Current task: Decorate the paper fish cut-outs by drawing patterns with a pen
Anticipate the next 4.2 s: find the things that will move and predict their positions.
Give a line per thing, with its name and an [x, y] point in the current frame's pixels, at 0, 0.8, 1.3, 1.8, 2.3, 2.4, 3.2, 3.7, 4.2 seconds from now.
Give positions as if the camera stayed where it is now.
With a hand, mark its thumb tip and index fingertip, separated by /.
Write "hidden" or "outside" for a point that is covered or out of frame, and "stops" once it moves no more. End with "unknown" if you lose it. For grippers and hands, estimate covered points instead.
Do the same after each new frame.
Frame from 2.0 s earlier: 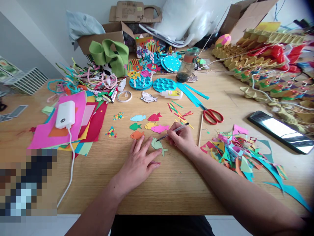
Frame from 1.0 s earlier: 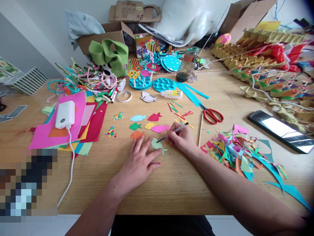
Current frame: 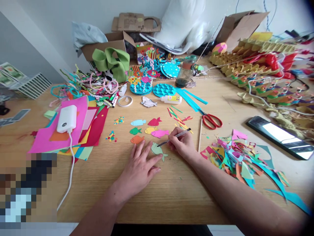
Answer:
slim pen with black tip: [174, 138] [179, 129] [171, 128] [168, 124] [175, 130] stops
pink paper fish: [159, 134] [159, 134] [160, 133] [158, 121] stops
left hand: [158, 168]/[162, 157] [160, 160]/[163, 148] [158, 157]/[161, 147] [157, 157]/[162, 146] [158, 154]/[161, 144] stops
right hand: [168, 137]/[172, 140] [176, 125]/[179, 130] [166, 125]/[170, 128] [164, 121]/[168, 125] [169, 128]/[174, 131] [168, 128]/[173, 132] stops

